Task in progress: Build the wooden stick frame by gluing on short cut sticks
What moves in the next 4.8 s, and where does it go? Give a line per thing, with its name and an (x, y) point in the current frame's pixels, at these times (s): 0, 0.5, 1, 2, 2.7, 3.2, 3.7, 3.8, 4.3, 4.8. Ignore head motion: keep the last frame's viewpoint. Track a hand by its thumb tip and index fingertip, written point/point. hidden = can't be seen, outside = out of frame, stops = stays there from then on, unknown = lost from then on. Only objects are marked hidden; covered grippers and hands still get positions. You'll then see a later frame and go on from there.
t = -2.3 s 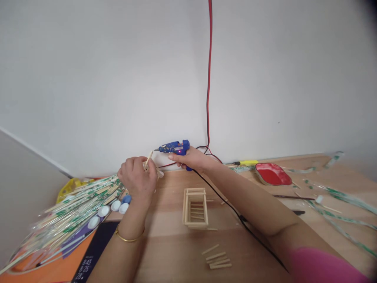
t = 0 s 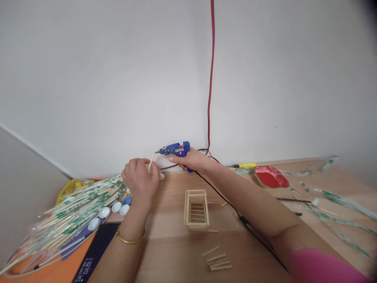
blue hot glue gun: (178, 150) (177, 151) (202, 176) (213, 190) stops
dark thin paintbrush: (292, 200) (292, 200) (292, 200) (292, 200) (292, 200) (292, 200) (292, 200) (299, 209) (345, 213) outside
left hand: (152, 163)/(148, 162) (152, 164)/(148, 161) (152, 163)/(145, 161) (143, 175)/(139, 174) (129, 176)/(131, 186) (153, 197)/(151, 215) (164, 202)/(162, 212) (164, 202)/(162, 211) (167, 206)/(164, 217) (168, 207)/(166, 215)
right hand: (169, 159)/(171, 160) (170, 165)/(169, 158) (207, 187)/(207, 179) (176, 169)/(174, 168) (203, 160)/(205, 165) (316, 172)/(316, 186) (304, 197)/(313, 204) (290, 199)/(294, 203) (303, 198)/(289, 190) (331, 171)/(316, 178)

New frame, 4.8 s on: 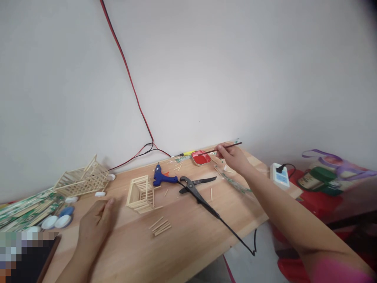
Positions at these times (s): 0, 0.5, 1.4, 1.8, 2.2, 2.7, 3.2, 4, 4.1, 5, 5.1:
dark thin paintbrush: (221, 149) (215, 148) (221, 149) (193, 145) (150, 138) (133, 142) (130, 144) (129, 145) (129, 145) (132, 142) (131, 143)
left hand: (113, 201)/(113, 210) (115, 201)/(114, 208) (102, 202)/(106, 209) (87, 192)/(79, 201) (90, 174)/(73, 170) (88, 174)/(78, 168) (86, 176)/(77, 170) (87, 175)/(80, 171) (87, 175)/(82, 171) (86, 174)/(84, 173) (86, 174)/(85, 173)

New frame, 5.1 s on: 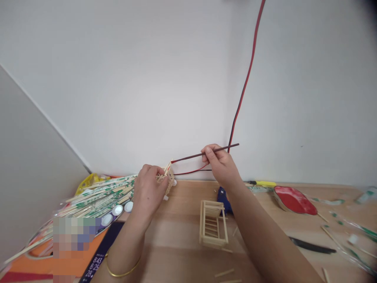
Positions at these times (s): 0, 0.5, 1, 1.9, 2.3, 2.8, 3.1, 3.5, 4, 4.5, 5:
dark thin paintbrush: (206, 153) (204, 155) (203, 153) (207, 155) (204, 160) (204, 161) (204, 157) (202, 156) (202, 153) stops
right hand: (206, 148)/(202, 153) (206, 150)/(201, 155) (205, 149)/(201, 153) (205, 153)/(200, 158) (202, 158)/(198, 163) (200, 160)/(196, 166) (203, 155)/(198, 160) (200, 153)/(197, 158) (200, 151)/(196, 156) (198, 148)/(195, 153) (200, 148)/(196, 152)

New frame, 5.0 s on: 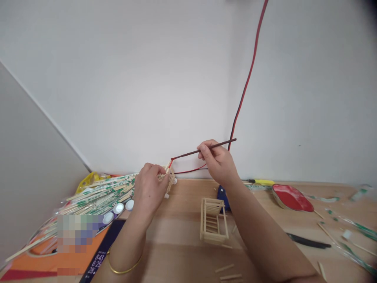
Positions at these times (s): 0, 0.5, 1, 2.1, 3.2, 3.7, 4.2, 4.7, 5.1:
dark thin paintbrush: (204, 149) (205, 155) (206, 154) (204, 154) (207, 149) (204, 153) (205, 156) (200, 144) (186, 139)
right hand: (201, 147)/(198, 151) (204, 152)/(199, 157) (205, 150)/(201, 155) (205, 148)/(200, 154) (206, 146)/(201, 150) (203, 150)/(199, 154) (202, 154)/(198, 159) (197, 139)/(195, 146) (180, 137)/(182, 144)

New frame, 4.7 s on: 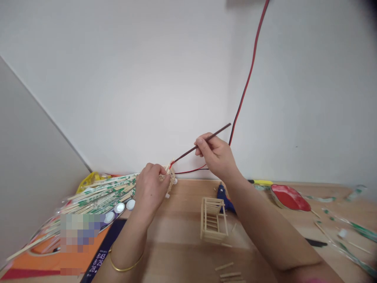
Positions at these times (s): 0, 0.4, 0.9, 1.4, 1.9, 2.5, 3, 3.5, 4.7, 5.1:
dark thin paintbrush: (201, 144) (188, 139) (189, 138) (204, 139) (220, 142) (237, 144) outside outside (192, 147) (190, 145)
left hand: (167, 174)/(164, 175) (166, 174)/(164, 175) (166, 174)/(165, 176) (166, 174)/(166, 175) (165, 173)/(165, 174) (156, 173)/(155, 171) (140, 195)/(140, 213) (173, 229)/(166, 240) (185, 206)/(180, 215) (184, 207)/(180, 215)
right hand: (198, 139)/(196, 146) (182, 137)/(184, 144) (183, 135)/(184, 143) (200, 134)/(198, 142) (215, 138)/(211, 148) (229, 142)/(225, 149) outside/(368, 177) outside (187, 146)/(190, 149) (185, 144)/(188, 148)

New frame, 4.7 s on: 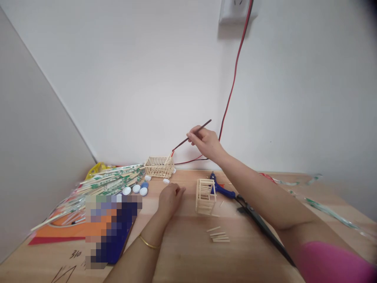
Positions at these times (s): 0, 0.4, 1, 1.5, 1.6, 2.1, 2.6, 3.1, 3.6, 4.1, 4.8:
dark thin paintbrush: (192, 135) (190, 134) (284, 143) (294, 190) (287, 186) (283, 186) (283, 186) (282, 184) (307, 185) (311, 190) (311, 190)
dish of red paint: (269, 178) (269, 178) (269, 178) (269, 178) (269, 178) (269, 178) (264, 177) (266, 178) (279, 176) (284, 180) (284, 180)
clear and green plastic wrapper: (302, 182) (302, 182) (302, 182) (302, 182) (302, 182) (302, 182) (302, 182) (302, 182) (302, 182) (315, 177) (331, 162)
right hand: (188, 134)/(189, 138) (186, 133)/(188, 137) (280, 141)/(273, 142) (297, 196)/(281, 187) (291, 195)/(275, 186) (286, 188)/(270, 184) (264, 181)/(274, 161) (261, 183)/(270, 165) (272, 180)/(285, 166) (307, 181)/(305, 175) (346, 167)/(346, 170)

